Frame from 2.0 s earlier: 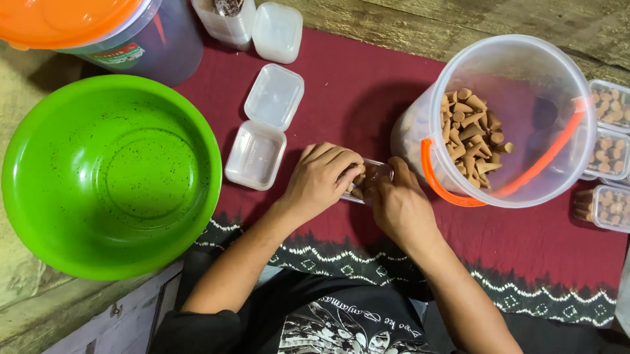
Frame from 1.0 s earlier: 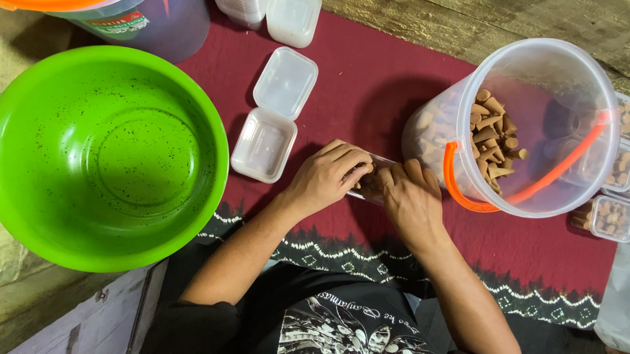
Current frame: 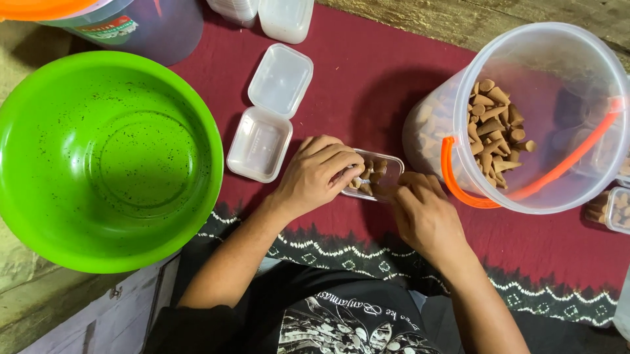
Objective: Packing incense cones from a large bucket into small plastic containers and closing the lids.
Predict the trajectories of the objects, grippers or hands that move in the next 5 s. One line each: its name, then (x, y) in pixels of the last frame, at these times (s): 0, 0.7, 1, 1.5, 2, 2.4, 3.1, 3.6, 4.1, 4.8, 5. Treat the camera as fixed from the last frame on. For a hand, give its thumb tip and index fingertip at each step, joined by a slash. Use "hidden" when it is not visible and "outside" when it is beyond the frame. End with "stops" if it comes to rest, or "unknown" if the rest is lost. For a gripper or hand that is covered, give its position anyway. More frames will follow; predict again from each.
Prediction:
left hand: (360, 168)/(361, 162) (394, 178)/(396, 172) (391, 181)/(391, 178) (393, 180)/(393, 179) (393, 181)/(399, 173) (393, 185)/(391, 185) (390, 187)/(386, 185) (386, 208)/(384, 200) (379, 213)/(381, 201) (383, 204)/(388, 191) (366, 174)/(370, 173)
right hand: (390, 194)/(397, 200) (400, 198)/(407, 184) (399, 200)/(404, 185) (397, 202)/(398, 195) (397, 203)/(399, 196) (398, 203)/(399, 195) (399, 204)/(401, 197) (411, 206)/(405, 188) (403, 205)/(403, 189) (517, 283)/(511, 280) (596, 163)/(599, 149)

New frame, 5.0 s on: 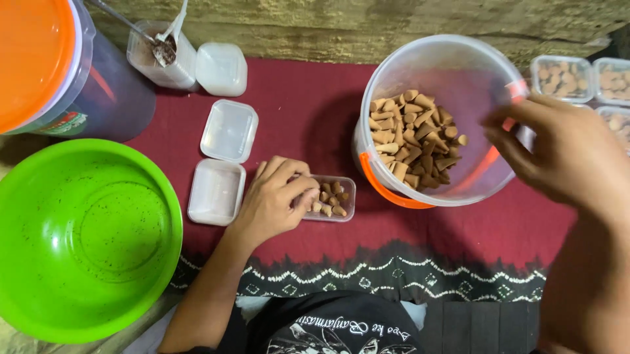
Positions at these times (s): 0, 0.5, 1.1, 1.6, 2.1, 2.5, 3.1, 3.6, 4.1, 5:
brown incense cone: hidden hidden (433, 107) (342, 197) (333, 190) (334, 189) hidden hidden hidden hidden
left hand: (310, 192)/(312, 190) (307, 190)/(309, 186) (310, 190)/(312, 166) (303, 181)/(312, 169) (304, 181)/(313, 169) (305, 180)/(313, 167) (297, 182)/(310, 166) (332, 165)/(320, 172) (362, 146)/(375, 134) (328, 201)/(333, 193)
right hand: (494, 135)/(493, 123) (412, 110)/(401, 108) (448, 116)/(444, 99) (346, 208)/(340, 193) (336, 188)/(336, 177) (337, 183)/(341, 180) (352, 207)/(347, 185) (443, 139)/(453, 132) (408, 104)/(415, 113) (434, 114)/(431, 103)

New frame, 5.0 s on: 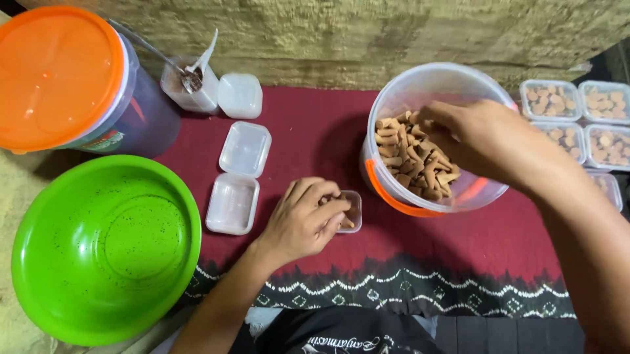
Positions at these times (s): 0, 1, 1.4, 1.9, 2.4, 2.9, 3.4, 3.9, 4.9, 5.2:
clear plastic bucket with orange handle: (443, 139) (443, 139) (443, 139) (443, 139) (443, 139) (431, 150) (431, 147) (433, 143) (434, 145) (433, 148)
left hand: (340, 214)/(346, 206) (346, 231)/(342, 222) (348, 232)/(343, 217) (333, 215)/(331, 213) (419, 170)/(411, 163) (441, 152)/(430, 151) (426, 148)/(439, 139) (305, 183)/(305, 172) (337, 175)/(341, 174) (418, 126)/(419, 125)
right hand: (434, 135)/(431, 126) (352, 222)/(351, 219) (355, 221)/(352, 218) (387, 248)/(379, 233) (505, 99)/(500, 83) (491, 61)/(475, 62) (485, 59)/(474, 72) (471, 70)/(464, 72) (475, 72)/(468, 73) (488, 72)/(476, 74)

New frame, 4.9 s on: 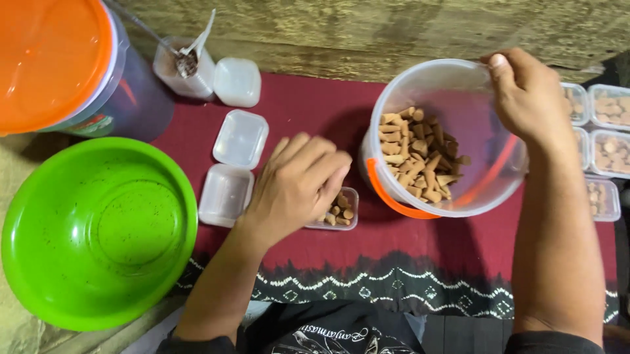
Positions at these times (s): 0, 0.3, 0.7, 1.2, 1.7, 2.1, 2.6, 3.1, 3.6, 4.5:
left hand: (339, 166)/(342, 164) (429, 117)/(431, 116) (413, 135)/(404, 134) (439, 121)/(420, 135) (347, 195)/(358, 177) (332, 214)/(338, 205) (334, 212)/(336, 207) (442, 140)/(439, 136) (423, 132)/(407, 132) (407, 149)/(418, 140)
right hand: (496, 60)/(489, 61) (510, 60)/(497, 63) (513, 67)/(504, 74) (505, 69)/(498, 79) (496, 66)/(492, 77) (494, 69)/(494, 75) (495, 69)/(495, 75) (503, 68)/(497, 75) (504, 71)/(504, 77) (502, 74)/(498, 73)

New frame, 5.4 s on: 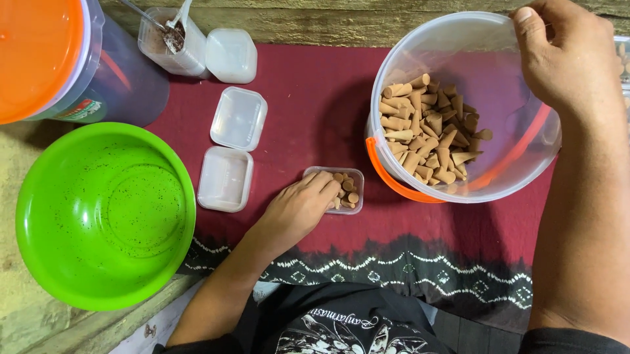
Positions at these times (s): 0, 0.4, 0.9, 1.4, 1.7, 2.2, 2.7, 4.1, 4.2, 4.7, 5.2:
left hand: (332, 203)/(334, 192) (343, 185)/(327, 190) (437, 103)/(427, 97) (441, 104)/(427, 102) (461, 97)/(446, 103) (321, 184)/(324, 174) (318, 197)/(318, 190) (449, 95)/(436, 94) (446, 101)/(435, 97) (449, 96)/(431, 102) (338, 173)/(340, 160)

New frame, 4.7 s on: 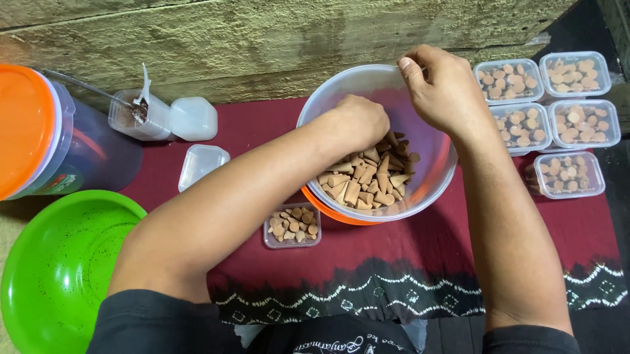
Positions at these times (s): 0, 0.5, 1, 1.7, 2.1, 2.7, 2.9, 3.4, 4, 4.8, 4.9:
clear plastic bucket with orange handle: (377, 145) (382, 138) (388, 137) (375, 136) (355, 149) (360, 147) (359, 149) (359, 151) (382, 159) (381, 148) (381, 149)
left hand: (376, 127)/(364, 133) (267, 204)/(265, 192) (281, 233)/(281, 227) (284, 230)/(285, 226) (301, 142)/(290, 91) (296, 147)/(296, 94) (300, 148)/(300, 96) (300, 154)/(298, 101) (327, 157)/(353, 135) (341, 187)/(357, 181) (332, 184)/(346, 171)
right hand: (409, 63)/(408, 62) (406, 60)/(408, 61) (409, 60)/(410, 60) (403, 61)/(399, 45) (321, 182)/(318, 145) (361, 177)/(372, 143) (336, 195)/(348, 183) (368, 165)/(372, 159) (415, 94)/(411, 83) (414, 84)/(416, 87) (416, 85)/(416, 83)

